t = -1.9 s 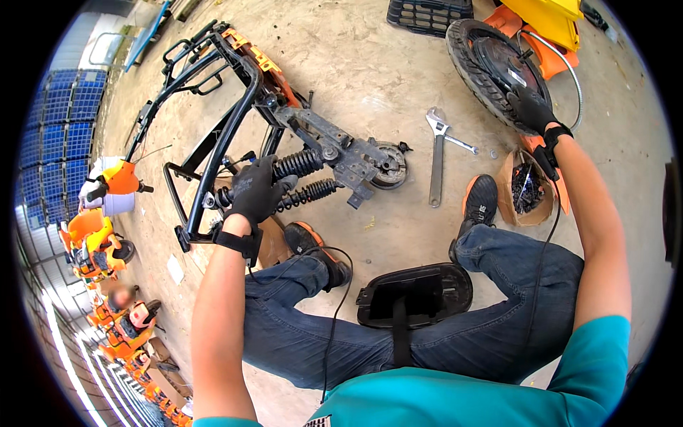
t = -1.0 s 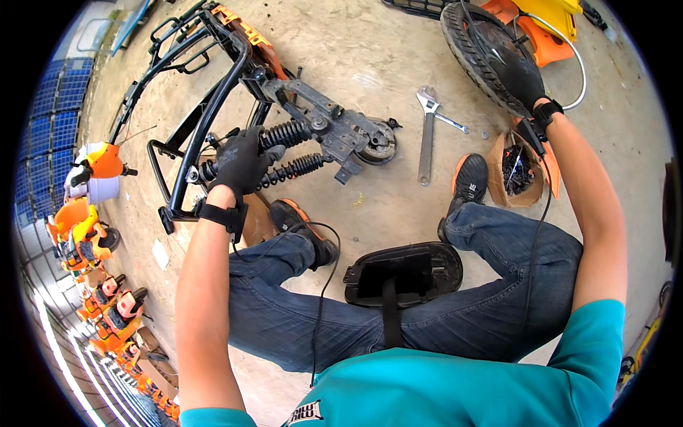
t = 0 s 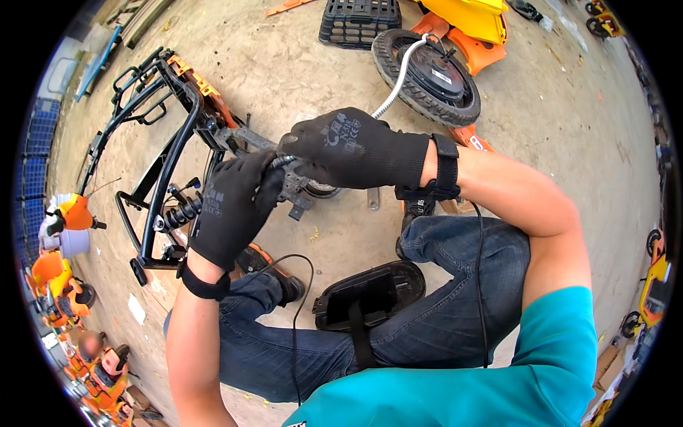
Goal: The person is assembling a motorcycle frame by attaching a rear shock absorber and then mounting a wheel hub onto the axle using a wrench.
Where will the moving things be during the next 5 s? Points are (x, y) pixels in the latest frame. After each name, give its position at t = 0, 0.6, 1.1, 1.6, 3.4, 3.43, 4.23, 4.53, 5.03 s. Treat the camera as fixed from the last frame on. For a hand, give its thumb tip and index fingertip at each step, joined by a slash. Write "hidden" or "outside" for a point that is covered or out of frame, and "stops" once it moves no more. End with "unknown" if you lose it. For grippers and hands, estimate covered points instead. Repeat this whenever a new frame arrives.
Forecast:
black hub motor wheel with tire: (427, 77) (424, 74) (425, 78) (419, 75) (373, 164) (372, 163) (379, 180) (390, 196) (382, 200)
silver sheathed motor cable: (397, 88) (296, 71) (268, 82) (238, 114) (230, 199) (234, 198) (250, 179) (262, 178) (266, 180)
left hand: (278, 179)/(275, 156) (238, 145)/(240, 128) (243, 149)/(248, 127) (233, 151)/(237, 129) (196, 146)/(198, 136) (196, 144)/(198, 133) (218, 122)/(218, 111) (229, 118)/(231, 105) (239, 118)/(244, 105)
right hand: (307, 167)/(291, 150) (414, 110)/(421, 84) (417, 115)/(424, 84) (420, 115)/(423, 84) (433, 197)/(412, 151) (431, 189)/(410, 144) (432, 213)/(412, 166) (420, 256)/(411, 216) (402, 259)/(397, 232)

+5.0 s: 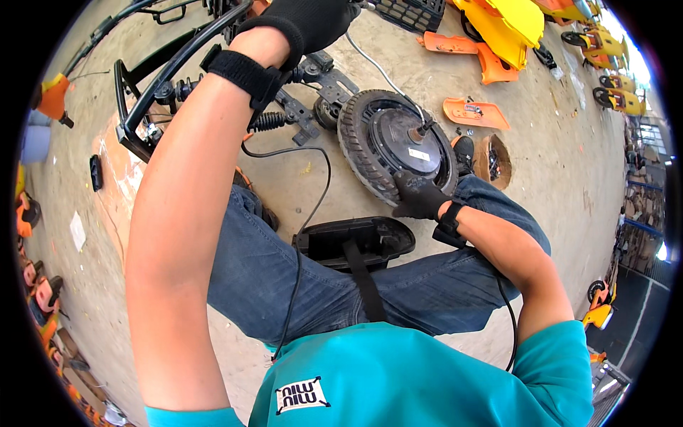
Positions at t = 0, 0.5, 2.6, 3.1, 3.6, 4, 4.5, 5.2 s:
silver sheathed motor cable: (365, 57) (363, 50) (432, 41) (437, 125) (430, 162) (431, 167) (422, 155) (386, 129)
left hand: (352, 3)/outside outside (428, 66)/(418, 62) (362, 176)/(357, 169) (359, 186)/(358, 175) (375, 201)/(375, 184) (380, 201)/(378, 184) (401, 159)/(390, 151)
right hand: (397, 210)/(398, 183) (374, 223)/(378, 195) unknown

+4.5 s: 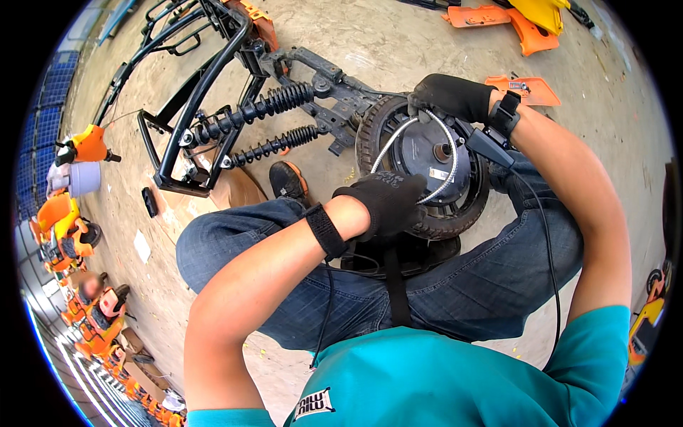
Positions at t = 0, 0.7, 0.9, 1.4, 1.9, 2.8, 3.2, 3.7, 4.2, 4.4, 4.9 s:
silver sheathed motor cable: (454, 158) (412, 134) (407, 123) (391, 97) (408, 131) (404, 134) (400, 129) (406, 141) (398, 134) (403, 136) (395, 130)
left hand: (412, 213)/(411, 192) (427, 168)/(418, 158) (421, 156)/(412, 149) (417, 153)/(406, 131) (421, 162)/(409, 147) (409, 154)/(395, 152) (411, 164)/(397, 158) (416, 166)/(411, 163) (417, 154)/(413, 154) (419, 153)/(411, 152) (420, 147)/(410, 142)
right hand: (411, 101)/(418, 116) (378, 97)/(377, 106) (382, 99)/(375, 98) (388, 104)/(400, 97) (386, 101)/(391, 105) (369, 95)/(376, 104) (386, 112)/(394, 114) (386, 109)/(375, 96) (358, 89)/(363, 77) (370, 98)/(377, 86) (354, 89)/(360, 82)

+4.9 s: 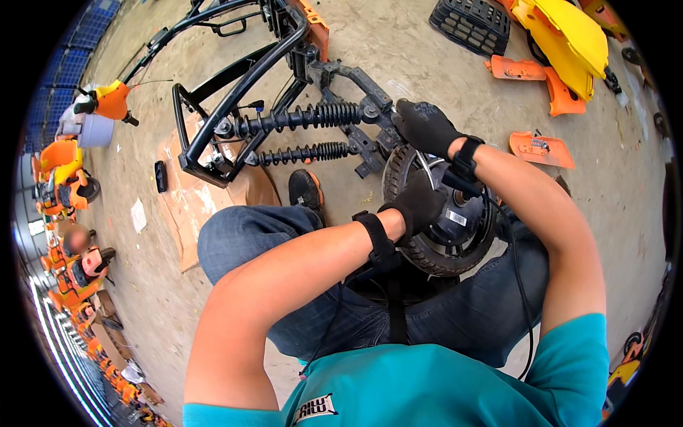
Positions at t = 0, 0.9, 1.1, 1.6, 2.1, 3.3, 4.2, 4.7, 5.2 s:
silver sheathed motor cable: (426, 169) (403, 124) (428, 169) (401, 128) (401, 124) (403, 127) (404, 166) (420, 129) (414, 135)
left hand: (446, 190)/(437, 182) (447, 203)/(438, 197) (443, 194)/(432, 188) (434, 191)/(431, 186) (433, 209)/(428, 192) (409, 169)/(408, 138) (397, 159)/(396, 129) (397, 165)/(398, 132) (399, 160)/(398, 127)
right hand: (396, 120)/(402, 114) (411, 144)/(415, 135) (403, 134)/(403, 121) (416, 157)/(412, 135) (418, 148)/(414, 127) (424, 155)/(421, 146) (430, 201)/(427, 195) (440, 149)/(434, 154) (435, 152)/(428, 151)

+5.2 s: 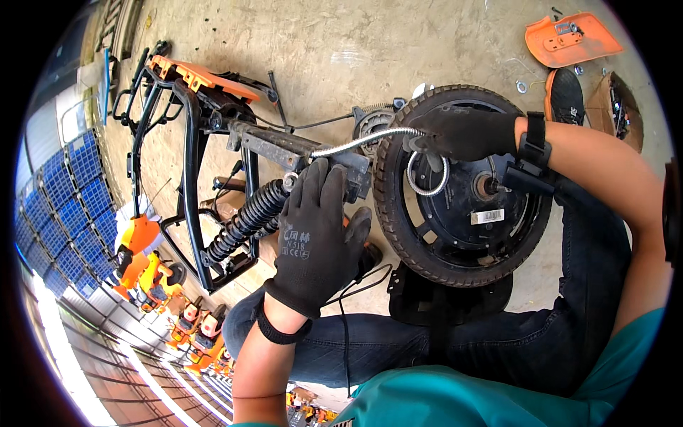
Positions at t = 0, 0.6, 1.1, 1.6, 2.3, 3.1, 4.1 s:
silver sheathed motor cable: (382, 133) (378, 135) (376, 136) (373, 135) (373, 134) (372, 130) (400, 150)
left hand: (361, 213)/(336, 170) (369, 216)/(344, 168) (393, 236)/(376, 188) (376, 222)/(351, 176) (374, 210)/(340, 160) stops
right hand: (419, 144)/(415, 139) (420, 143)/(424, 144) (419, 144)/(423, 148) (423, 146)/(424, 147) (421, 143)/(426, 148) (421, 136)/(418, 136) (413, 109)/(421, 115)

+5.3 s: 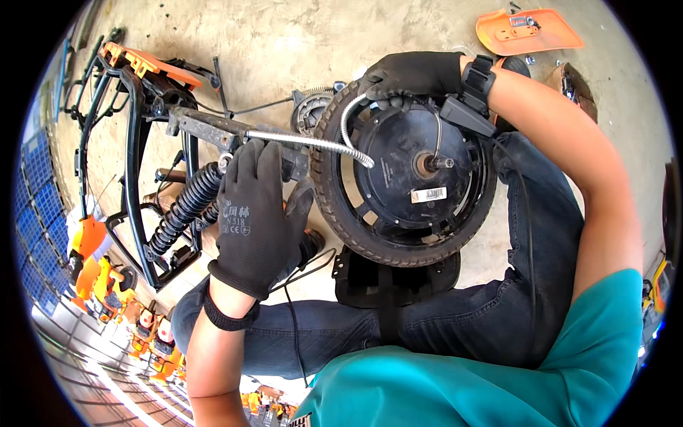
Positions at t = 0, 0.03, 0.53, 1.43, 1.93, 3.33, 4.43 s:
silver sheathed motor cable: (333, 146) (333, 148) (353, 178) (325, 107) (343, 174) (330, 185) (330, 185)
left hand: (302, 184)/(278, 146) (302, 183)/(280, 147) (342, 200)/(333, 168) (227, 113)/(239, 131) (335, 199)/(325, 162) (245, 142)/(222, 124) (252, 144)/(235, 159)
right hand: (369, 95)/(372, 102) (368, 94)/(372, 102) (367, 92)/(372, 96) (369, 184)/(346, 157) (384, 132)/(372, 120) (430, 286)/(426, 201) (488, 57)/(476, 77)

